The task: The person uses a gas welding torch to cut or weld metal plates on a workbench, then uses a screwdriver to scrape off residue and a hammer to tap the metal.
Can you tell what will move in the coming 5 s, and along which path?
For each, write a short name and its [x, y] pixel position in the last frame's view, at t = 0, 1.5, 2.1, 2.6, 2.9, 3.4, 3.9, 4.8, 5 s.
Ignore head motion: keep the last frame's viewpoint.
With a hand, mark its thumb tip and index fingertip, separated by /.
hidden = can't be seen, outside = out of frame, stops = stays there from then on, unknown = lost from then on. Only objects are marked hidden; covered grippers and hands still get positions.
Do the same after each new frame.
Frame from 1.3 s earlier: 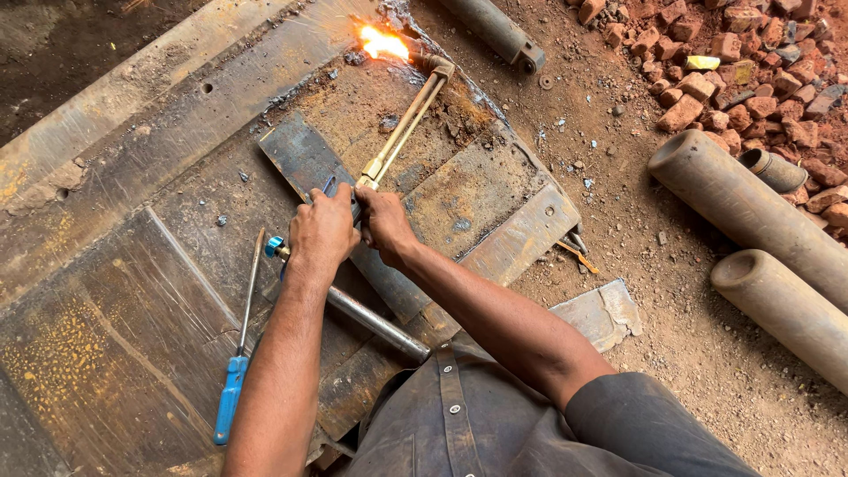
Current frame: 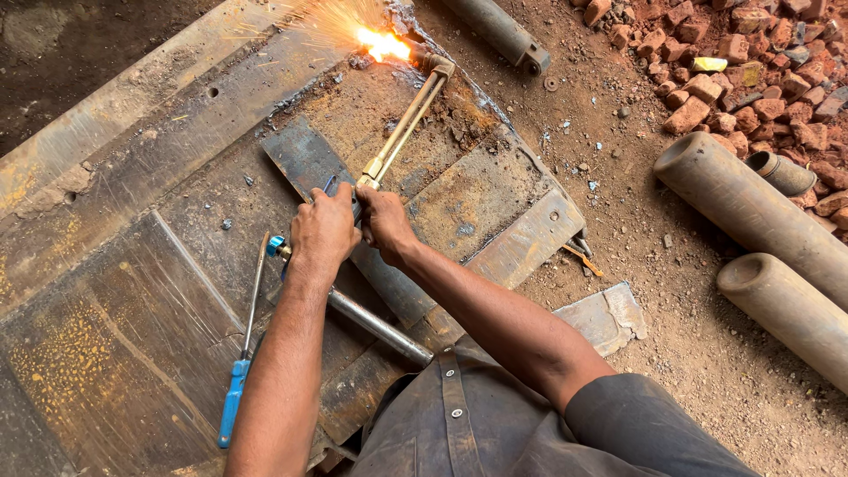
brass gas cutting torch with hoses: [372, 171] [369, 169] [369, 168] [368, 169] [367, 169] [368, 171] [313, 222] [480, 251] [518, 272]
left hand: [355, 233]/[340, 195] [353, 231]/[337, 195] [352, 229]/[337, 194] [352, 228]/[337, 193] [352, 228]/[337, 192] [353, 232]/[334, 194] [306, 299]/[282, 248] [384, 318]/[390, 333] [423, 321]/[412, 335]
right hand: [364, 185]/[360, 212] [360, 183]/[357, 210] [360, 182]/[358, 210] [360, 182]/[359, 209] [359, 181]/[357, 208] [360, 184]/[358, 211] [303, 253]/[304, 267] [468, 277]/[471, 298] [504, 292]/[509, 317]

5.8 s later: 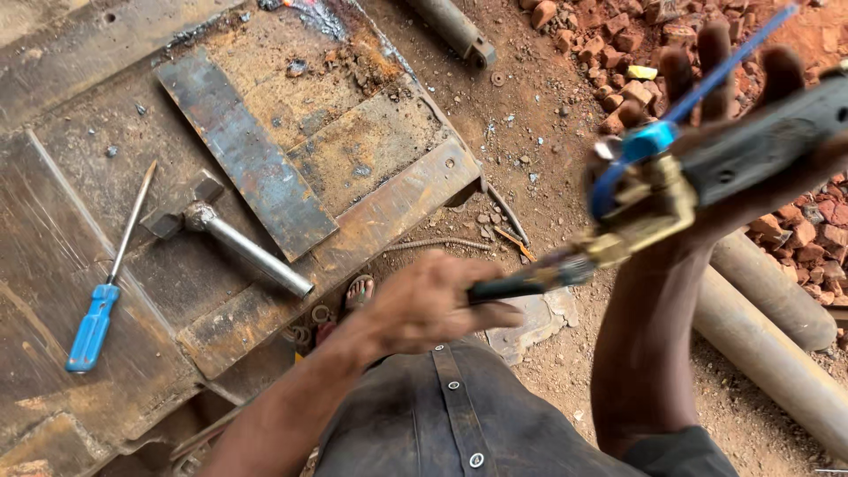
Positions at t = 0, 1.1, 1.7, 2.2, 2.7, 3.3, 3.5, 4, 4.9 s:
brass gas cutting torch with hoses: [755, 148] [486, 217] [468, 230] [470, 222] stops
left hand: [512, 320]/[482, 312] [321, 303]/[326, 290] [447, 233]/[443, 244] [465, 223]/[468, 231] [467, 220]/[467, 233] [466, 219]/[466, 232] [465, 218]/[467, 230] [464, 207]/[472, 226] [462, 205]/[470, 223]
right hand: [806, 152]/[750, 85] [504, 252]/[517, 229] [492, 268]/[498, 249] [492, 264]/[501, 235] [493, 268]/[512, 216] stops

